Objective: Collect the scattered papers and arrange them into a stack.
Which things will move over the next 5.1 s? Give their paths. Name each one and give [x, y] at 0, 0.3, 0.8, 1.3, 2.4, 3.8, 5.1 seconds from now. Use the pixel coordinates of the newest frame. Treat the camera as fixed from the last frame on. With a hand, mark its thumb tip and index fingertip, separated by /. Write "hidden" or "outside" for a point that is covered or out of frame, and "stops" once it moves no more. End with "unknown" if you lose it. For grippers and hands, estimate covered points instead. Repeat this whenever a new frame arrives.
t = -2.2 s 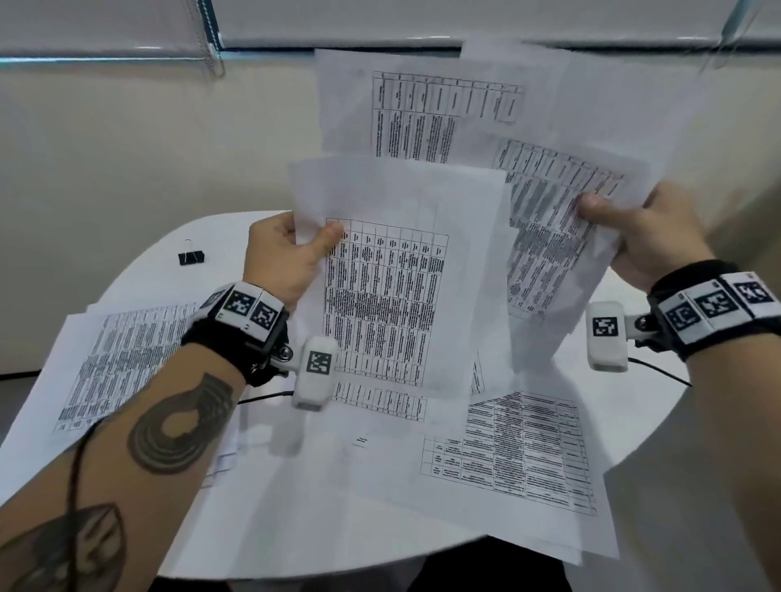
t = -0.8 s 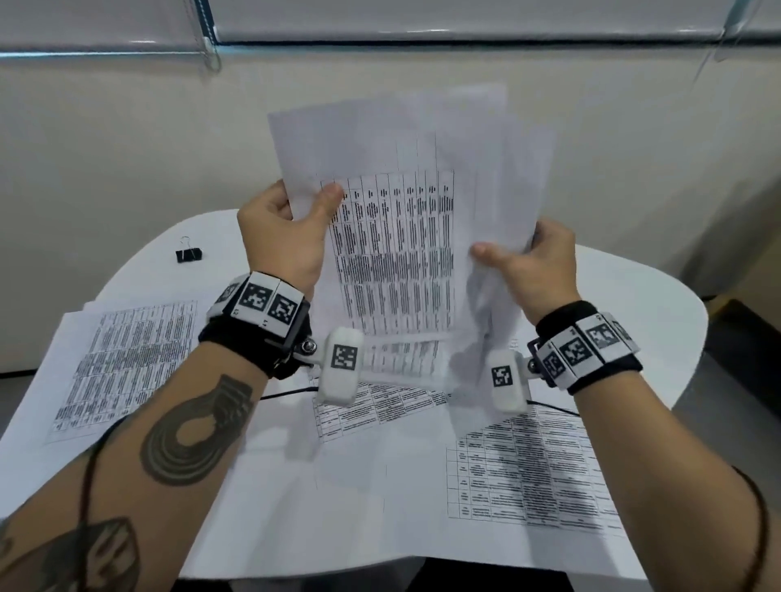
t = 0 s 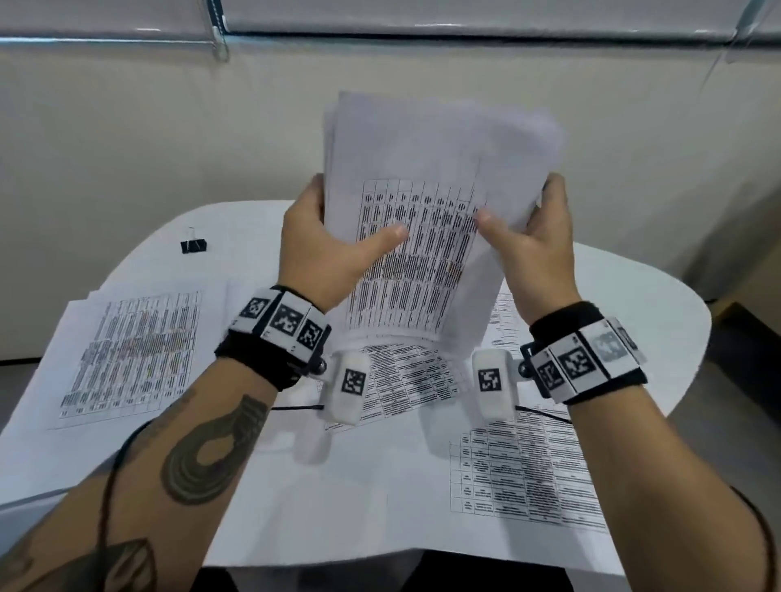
bunch of printed sheets: [427, 232] [409, 263] [405, 250] [185, 280] [100, 356] stops
bunch of printed sheets: [439, 421] [439, 421] [439, 421] [396, 403] [453, 397] [516, 393] [407, 401]
left hand: [401, 228]/[366, 196] [369, 247]/[346, 229] [373, 263]/[359, 256] [157, 270]/[125, 274] [392, 382]/[343, 306] [390, 401]/[353, 377] [327, 361]/[315, 341]
right hand: [479, 214]/[507, 191] [473, 249]/[482, 231] [462, 272]/[466, 244] [444, 419]/[448, 332] [527, 387]/[577, 347] [658, 299]/[633, 283] [509, 328]/[514, 303]

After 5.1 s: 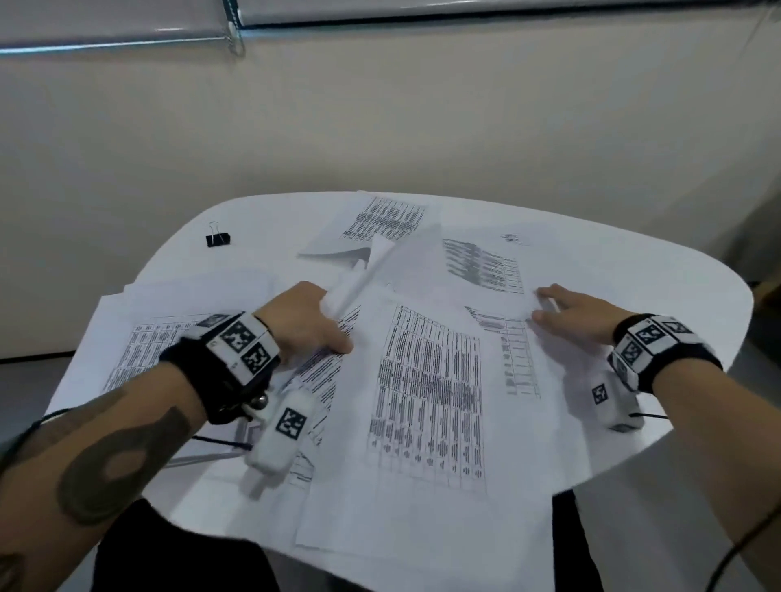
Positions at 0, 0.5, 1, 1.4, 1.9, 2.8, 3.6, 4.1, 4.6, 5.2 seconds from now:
bunch of printed sheets: [427, 385] [377, 297] [426, 151] [451, 281] [432, 290] [431, 247] [440, 292] [423, 310] [412, 307] [401, 310]
left hand: [347, 347]/[336, 328] [302, 216]/[271, 198] [327, 161]/[311, 144] [361, 276]/[348, 266] [347, 279]/[334, 266] [353, 252]/[342, 239] [336, 331]/[321, 310] [360, 290]/[354, 264] [345, 288]/[338, 263] [337, 281]/[328, 250]
right hand: [532, 313]/[537, 288] [525, 331]/[540, 302] [546, 248]/[544, 242] [542, 222]/[548, 212] [563, 244]/[553, 240] [489, 259]/[509, 265] [509, 283]/[539, 283] [490, 251]/[503, 268] [520, 251]/[518, 248] [495, 256]/[496, 241]

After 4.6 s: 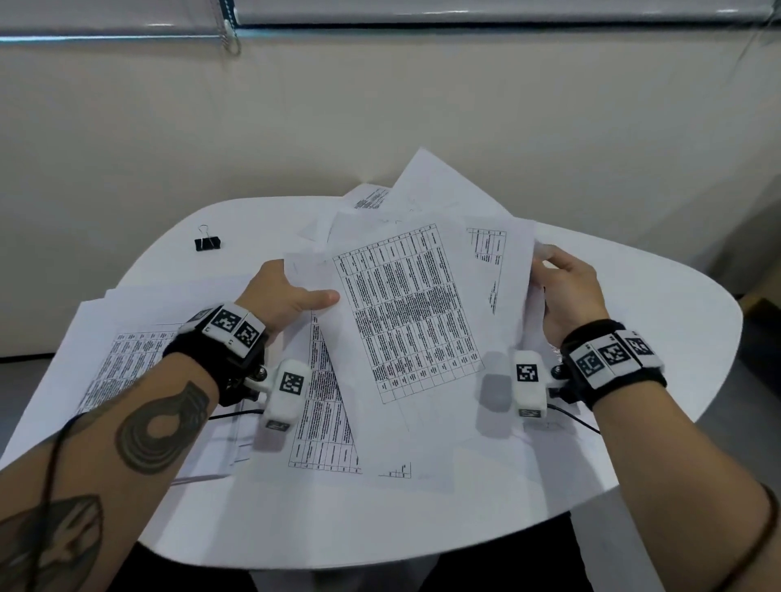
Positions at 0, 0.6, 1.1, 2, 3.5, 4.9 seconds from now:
bunch of printed sheets: [409, 320] [397, 323] [405, 322] [410, 200] [409, 240] [437, 242]
left hand: [341, 300]/[333, 273] [332, 292]/[324, 259] [341, 296]/[321, 254] [329, 181]/[316, 156] [317, 204]/[299, 189] [360, 262]/[361, 256]
right hand: [519, 265]/[517, 262] [495, 270]/[496, 255] [509, 191]/[492, 169] [483, 276]/[488, 225] [516, 302]/[512, 276] [517, 224]/[508, 174]

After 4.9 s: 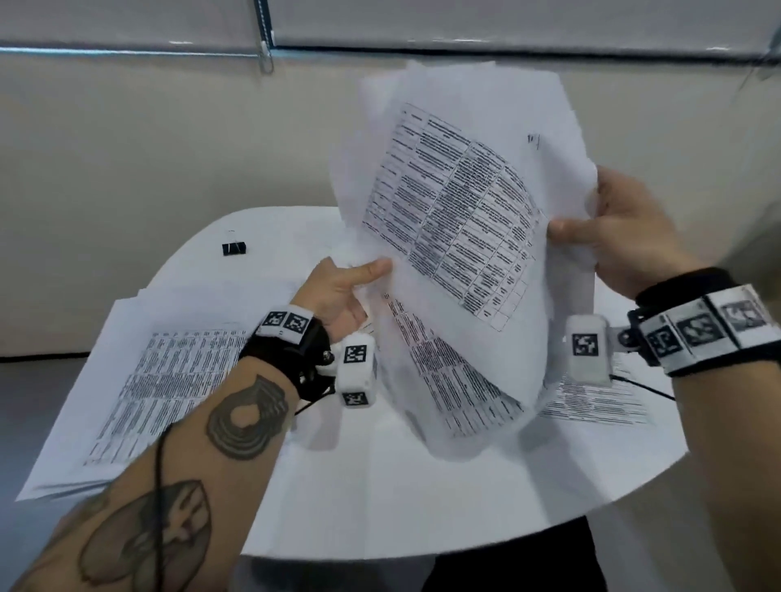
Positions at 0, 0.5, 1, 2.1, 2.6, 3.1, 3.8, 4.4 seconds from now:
bunch of printed sheets: [470, 250] [472, 201] [490, 226] [472, 229] [458, 240] [411, 204] [489, 232] [473, 255]
left hand: [399, 267]/[394, 263] [382, 225]/[369, 219] [411, 218]/[361, 158] [382, 277]/[363, 247] [409, 278]/[392, 279] [379, 267]/[383, 283] [409, 265]/[359, 170] [427, 257]/[398, 227]
right hand: [546, 236]/[539, 190] [536, 260]/[559, 240] [576, 233]/[606, 212] [537, 249]/[552, 239] [519, 262]/[537, 257] [534, 301]/[551, 273] [539, 267]/[546, 246] [519, 256]/[538, 242]

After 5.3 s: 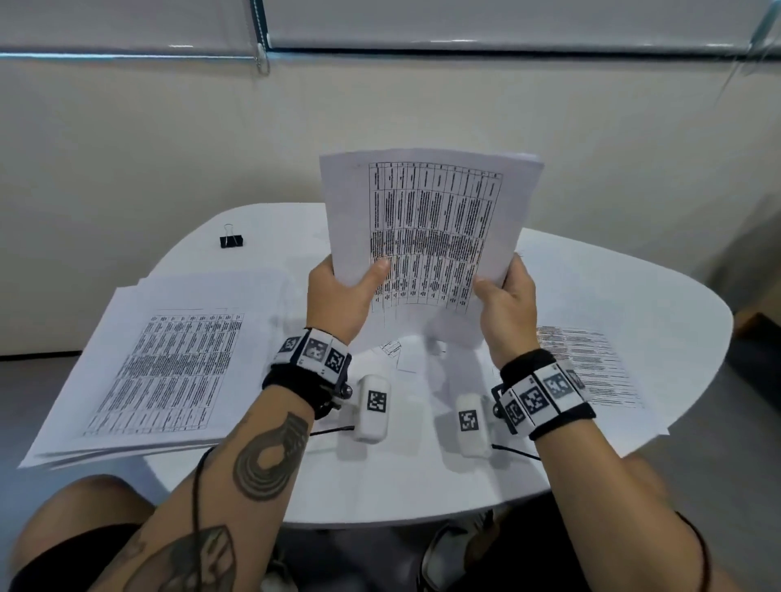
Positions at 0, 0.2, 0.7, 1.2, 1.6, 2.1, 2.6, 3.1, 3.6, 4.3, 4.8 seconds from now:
bunch of printed sheets: [427, 244] [426, 246] [214, 308] [213, 345] [259, 347] [251, 317] stops
bunch of printed sheets: [555, 354] [555, 354] [555, 354] [555, 354] [475, 332] [480, 330] [481, 341] [501, 351] [504, 354] [508, 346] [500, 252]
left hand: [384, 259]/[371, 261] [382, 260]/[374, 265] [173, 311]/[147, 327] [166, 351]/[113, 335] [299, 319]/[270, 269] [410, 392]/[404, 327] [418, 402]/[409, 351] [413, 399]/[397, 328] [406, 387]/[387, 339] [414, 381]/[386, 333] [417, 296]/[370, 273]
right hand: [476, 281]/[479, 254] [474, 280]/[476, 258] [526, 348]/[546, 316] [499, 356]/[529, 315] [497, 365]/[502, 297] [474, 314]/[494, 301] [480, 334]/[492, 283] [495, 347]/[488, 275] [492, 338]/[495, 277] [503, 309]/[514, 282] [558, 236]/[558, 222]

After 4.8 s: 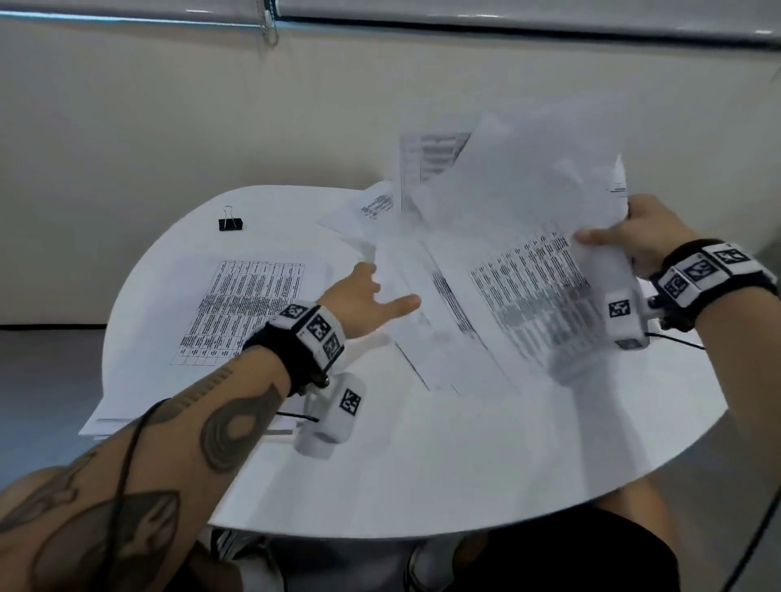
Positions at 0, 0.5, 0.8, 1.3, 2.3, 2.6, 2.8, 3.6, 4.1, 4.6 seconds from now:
bunch of printed sheets: [512, 256] [473, 244] [473, 335] [469, 352] [466, 232] [507, 169] [515, 146] [496, 168] [485, 188] [463, 185]
left hand: [419, 297]/[371, 267] [407, 265]/[399, 276] [404, 320]/[390, 315] [387, 299]/[347, 303] [376, 235]/[356, 251] [379, 220]/[380, 215] [409, 179]/[414, 180] [411, 173]/[385, 147] [425, 201]/[394, 195] [408, 195]/[377, 169]
right hand: [577, 239]/[579, 224] [542, 282]/[541, 270] [538, 313]/[539, 297] [519, 325]/[527, 310] [538, 265]/[547, 268] [581, 192]/[592, 192] [588, 179]/[596, 165] [566, 190]/[582, 195] [554, 216]/[574, 203] [540, 226]/[592, 203]

